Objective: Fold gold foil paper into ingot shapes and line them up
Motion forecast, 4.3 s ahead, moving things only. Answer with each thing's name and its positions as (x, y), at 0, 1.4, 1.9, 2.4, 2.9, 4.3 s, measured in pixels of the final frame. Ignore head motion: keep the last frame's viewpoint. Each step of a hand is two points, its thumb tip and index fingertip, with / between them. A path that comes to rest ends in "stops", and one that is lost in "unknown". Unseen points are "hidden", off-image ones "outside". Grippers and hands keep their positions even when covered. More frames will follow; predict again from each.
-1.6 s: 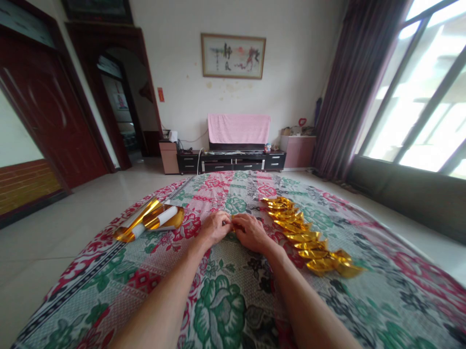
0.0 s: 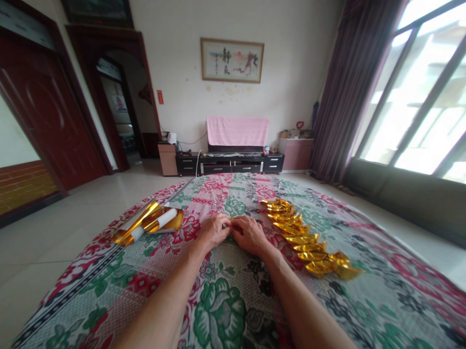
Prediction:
left hand: (230, 228)/(232, 229) (224, 224)/(231, 217) (221, 220)/(230, 219) (226, 223)/(235, 218) (225, 221)/(233, 218) (223, 218)/(226, 218)

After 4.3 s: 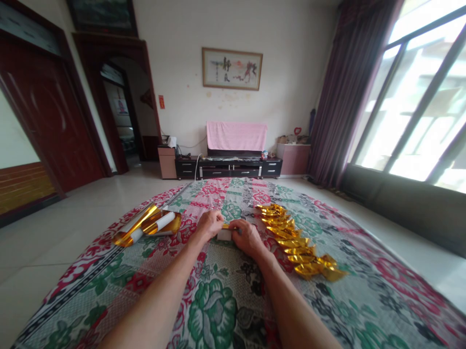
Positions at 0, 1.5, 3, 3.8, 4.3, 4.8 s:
left hand: (220, 221)/(223, 222) (217, 228)/(222, 226) (217, 231)/(225, 232) (216, 230)/(228, 231) stops
right hand: (237, 233)/(229, 230) (236, 230)/(229, 225) (231, 232)/(225, 229) stops

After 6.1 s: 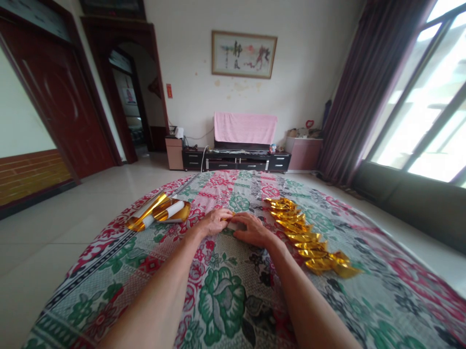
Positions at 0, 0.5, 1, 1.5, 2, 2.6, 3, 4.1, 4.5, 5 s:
right hand: (236, 232)/(229, 221) (237, 227)/(229, 220) (237, 223)/(230, 223) (234, 218)/(232, 223) (234, 219)/(232, 222) (234, 220)/(234, 222) (235, 219)/(234, 222) (234, 219)/(234, 222) (233, 221)/(232, 223) (232, 222)/(232, 223)

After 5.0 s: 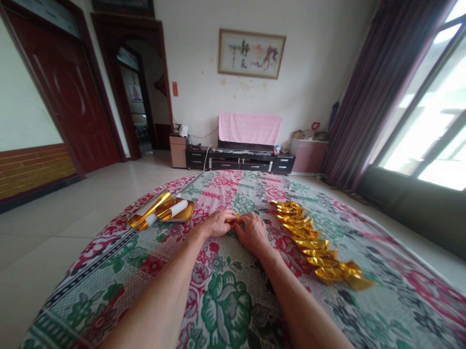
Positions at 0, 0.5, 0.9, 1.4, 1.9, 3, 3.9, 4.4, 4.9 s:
right hand: (237, 225)/(237, 225) (237, 225)/(238, 226) (236, 224)/(238, 226) (235, 227)/(238, 226) (237, 229)/(237, 226) (253, 221)/(245, 218) (243, 224)/(238, 224) stops

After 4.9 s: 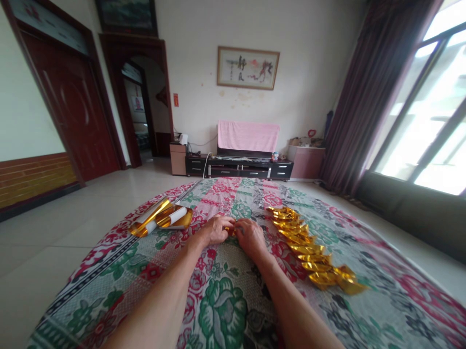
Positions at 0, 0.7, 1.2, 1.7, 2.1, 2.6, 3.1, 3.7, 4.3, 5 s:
right hand: (238, 229)/(234, 229) (237, 232)/(234, 228) (237, 231)/(234, 233) (232, 235)/(235, 232) (236, 232)/(235, 230) (240, 235)/(236, 233) stops

